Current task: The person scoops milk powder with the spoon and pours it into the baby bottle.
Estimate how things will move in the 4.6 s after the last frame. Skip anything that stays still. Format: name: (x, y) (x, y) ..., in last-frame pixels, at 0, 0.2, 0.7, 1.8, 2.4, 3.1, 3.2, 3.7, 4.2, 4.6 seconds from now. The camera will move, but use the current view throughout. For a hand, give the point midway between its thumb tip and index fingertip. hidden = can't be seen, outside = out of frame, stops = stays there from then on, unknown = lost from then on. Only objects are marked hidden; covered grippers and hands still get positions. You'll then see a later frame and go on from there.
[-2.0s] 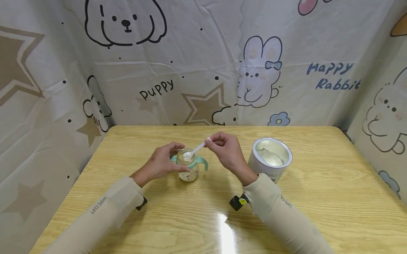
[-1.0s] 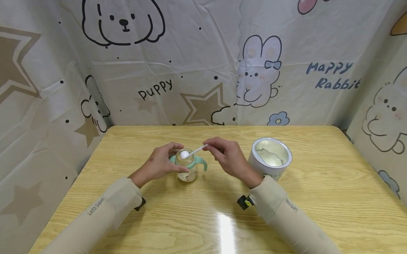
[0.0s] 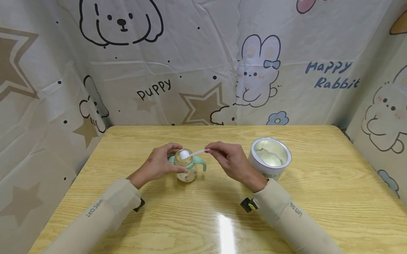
white plastic measuring spoon: (195, 153) (196, 151) (202, 147) (240, 136) (259, 135) (284, 140) (285, 141) (280, 148) (281, 158) (278, 161)
left hand: (186, 159) (186, 159) (187, 152) (206, 144) (218, 144) (240, 149) (242, 150) (254, 151) (263, 154) (263, 154)
right hand: (206, 149) (210, 148) (217, 143) (256, 134) (275, 133) (297, 130) (297, 131) (288, 142) (279, 155) (277, 154)

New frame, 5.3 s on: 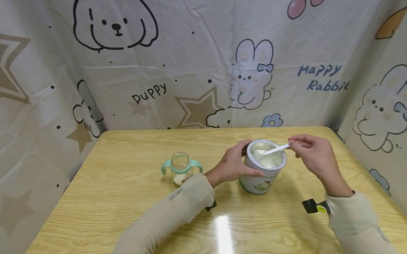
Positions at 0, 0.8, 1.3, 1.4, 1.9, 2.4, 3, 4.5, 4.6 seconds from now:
white plastic measuring spoon: (273, 150) (276, 152) (278, 148) (278, 147) (278, 144) (274, 141) (268, 138) (240, 136) (238, 137)
left hand: (258, 156) (258, 156) (257, 156) (255, 155) (247, 151) (241, 148) (232, 147) (205, 146) (203, 146)
right hand: (286, 141) (291, 144) (294, 141) (294, 140) (295, 137) (292, 134) (285, 131) (258, 128) (255, 129)

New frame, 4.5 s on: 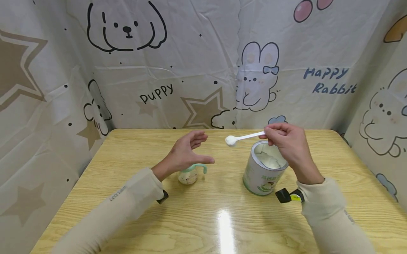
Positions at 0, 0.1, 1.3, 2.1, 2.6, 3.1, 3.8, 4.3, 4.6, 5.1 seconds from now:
white plastic measuring spoon: (245, 137) (243, 137) (214, 143) (198, 150) (195, 156) (197, 157) (203, 151) (219, 143) (225, 142) (234, 140)
left hand: (209, 145) (208, 145) (191, 154) (189, 158) (189, 159) (189, 159) (191, 157) (196, 152) (200, 150) (206, 149)
right hand: (262, 129) (259, 129) (231, 134) (212, 143) (209, 153) (211, 155) (218, 148) (234, 138) (242, 136) (251, 134)

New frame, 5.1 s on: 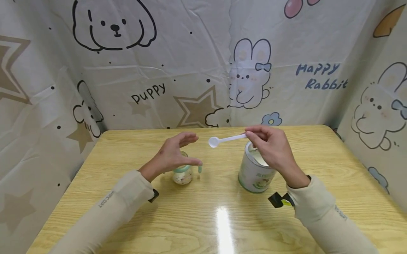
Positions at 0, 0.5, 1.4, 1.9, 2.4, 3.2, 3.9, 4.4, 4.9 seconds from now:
white plastic measuring spoon: (227, 139) (235, 139) (253, 139) (262, 138) (269, 142) (270, 149) (264, 152) (258, 149) (265, 152)
left hand: (199, 148) (205, 148) (217, 150) (226, 152) (234, 154) (248, 156) (255, 157) stops
right hand: (244, 132) (252, 132) (271, 132) (281, 132) (288, 135) (283, 144) (269, 144) (259, 147) (274, 142)

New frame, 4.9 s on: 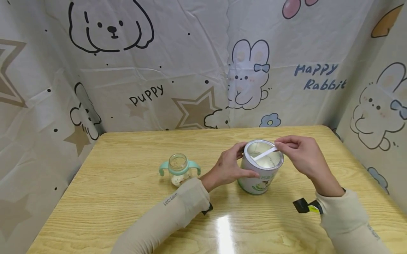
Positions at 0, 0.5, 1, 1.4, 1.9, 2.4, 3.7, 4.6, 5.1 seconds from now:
white plastic measuring spoon: (265, 154) (270, 151) (272, 152) (272, 152) (273, 147) (271, 143) (249, 141) (234, 141) (227, 141)
left hand: (254, 158) (254, 158) (253, 158) (254, 158) (243, 154) (235, 153) (214, 149) (201, 148) (194, 149)
right hand: (273, 143) (287, 143) (287, 142) (287, 142) (289, 138) (288, 135) (267, 131) (251, 130) (244, 130)

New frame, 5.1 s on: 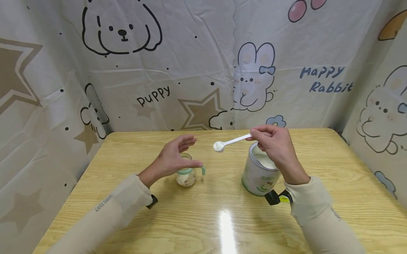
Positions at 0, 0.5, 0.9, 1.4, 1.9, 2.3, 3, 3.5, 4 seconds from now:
white plastic measuring spoon: (231, 141) (222, 143) (213, 145) (200, 149) (195, 154) (193, 157) (193, 156) (199, 152) (210, 150)
left hand: (199, 149) (191, 152) (187, 156) (186, 161) stops
right hand: (249, 131) (238, 134) (229, 136) (215, 140) (206, 146) (204, 156) (206, 156) (214, 150) (225, 147)

